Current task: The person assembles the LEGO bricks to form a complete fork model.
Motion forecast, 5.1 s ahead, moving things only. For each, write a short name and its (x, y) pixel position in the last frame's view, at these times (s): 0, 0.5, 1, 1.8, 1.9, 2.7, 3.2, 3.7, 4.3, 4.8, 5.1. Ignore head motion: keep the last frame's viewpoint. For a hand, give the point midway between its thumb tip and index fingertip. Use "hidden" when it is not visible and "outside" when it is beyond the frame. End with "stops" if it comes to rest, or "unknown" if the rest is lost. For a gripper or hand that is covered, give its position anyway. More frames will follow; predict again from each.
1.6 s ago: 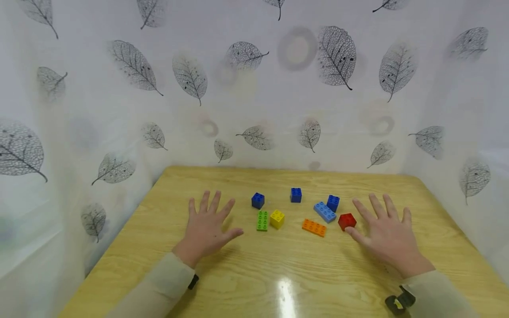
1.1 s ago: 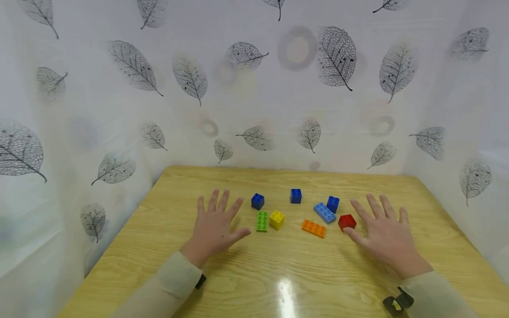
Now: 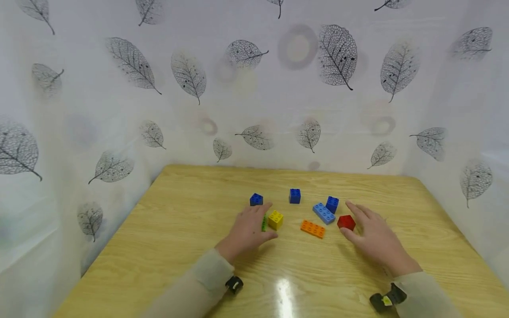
yellow square brick: (275, 220) (275, 220) (277, 221) (278, 225) (278, 227) (286, 243) (287, 248) (287, 249) (287, 250) (286, 254) (288, 255)
red square brick: (346, 223) (346, 223) (345, 223) (345, 224) (346, 224) (345, 224) (345, 224) (344, 222) (298, 238) (290, 241) (289, 241)
left hand: (275, 218) (278, 219) (280, 219) (278, 224) (278, 225) (285, 243) (288, 247) stops
right hand: (342, 216) (343, 218) (344, 221) (344, 221) (343, 221) (344, 221) (345, 222) (343, 219) (298, 238) (289, 240) (286, 241)

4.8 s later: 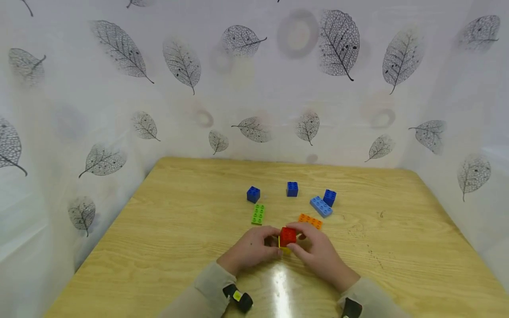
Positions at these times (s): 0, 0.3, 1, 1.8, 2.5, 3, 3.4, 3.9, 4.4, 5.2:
yellow square brick: (284, 249) (285, 250) (284, 249) (284, 250) (283, 249) (285, 250) (282, 248) (242, 240) (208, 220) (178, 201)
red square brick: (288, 237) (287, 237) (285, 235) (285, 236) (285, 235) (286, 235) (280, 236) (239, 229) (204, 209) (172, 191)
left hand: (285, 245) (285, 246) (285, 231) (285, 236) (284, 236) (286, 237) (281, 241) (241, 231) (206, 211) (174, 193)

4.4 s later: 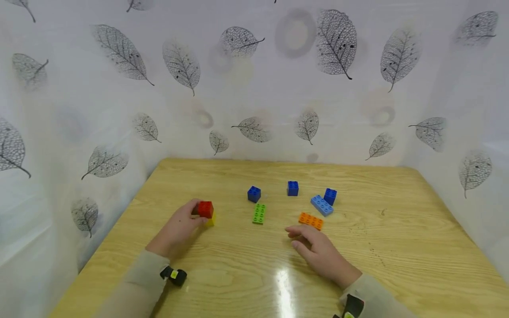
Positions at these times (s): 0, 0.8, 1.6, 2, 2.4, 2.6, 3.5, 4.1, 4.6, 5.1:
yellow square brick: (209, 220) (179, 201) stops
red square brick: (205, 209) (173, 191) stops
green flat brick: (259, 214) (259, 214) (259, 214) (259, 214) (259, 214) (259, 214) (262, 214) (265, 230) (271, 236) (272, 237)
orange flat brick: (311, 221) (311, 221) (311, 221) (311, 221) (311, 221) (311, 221) (311, 220) (307, 227) (297, 236) (295, 239)
left hand: (206, 211) (175, 194) (171, 184) (200, 194) (238, 207) (250, 212) (260, 217) (260, 230) (267, 236) (269, 237)
right hand: (289, 236) (288, 236) (289, 236) (298, 228) (318, 216) (318, 217) (317, 222) (314, 229) (303, 237) (301, 238)

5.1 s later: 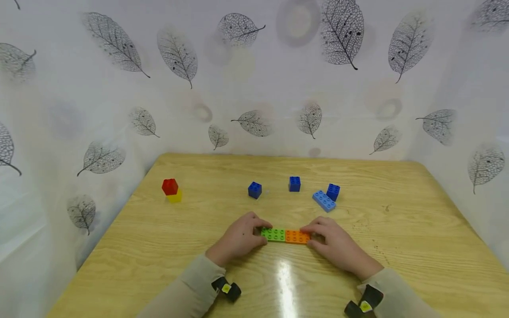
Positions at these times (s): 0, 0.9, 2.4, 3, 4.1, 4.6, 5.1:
dark blue square brick: (332, 192) (332, 192) (335, 191) (335, 196) (308, 232) stops
right hand: (303, 236) (312, 224) (336, 189) (336, 192) (307, 231) stops

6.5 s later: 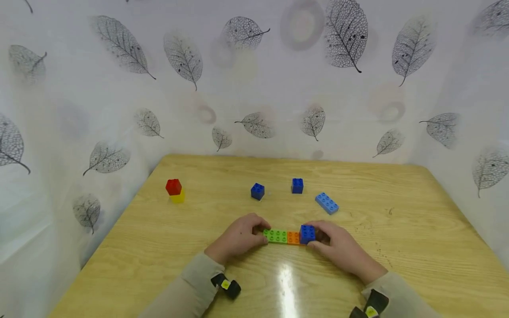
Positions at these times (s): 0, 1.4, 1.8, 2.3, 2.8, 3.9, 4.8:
dark blue square brick: (297, 185) (297, 185) (296, 188) (302, 199) (301, 209) (290, 232) (289, 233)
right hand: (304, 235) (301, 184) (297, 187) (299, 196) (297, 207) (285, 232) (285, 231)

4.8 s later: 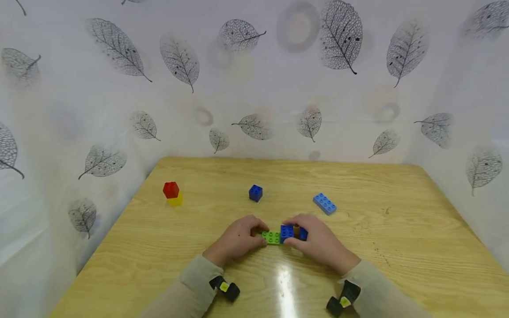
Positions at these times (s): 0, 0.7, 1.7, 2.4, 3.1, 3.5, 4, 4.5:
dark blue square brick: (255, 193) (255, 193) (255, 193) (255, 193) (255, 192) (256, 199) (261, 209) (265, 217)
left hand: (268, 236) (268, 237) (262, 216) (255, 192) (258, 191) (259, 196) (263, 208) (268, 217)

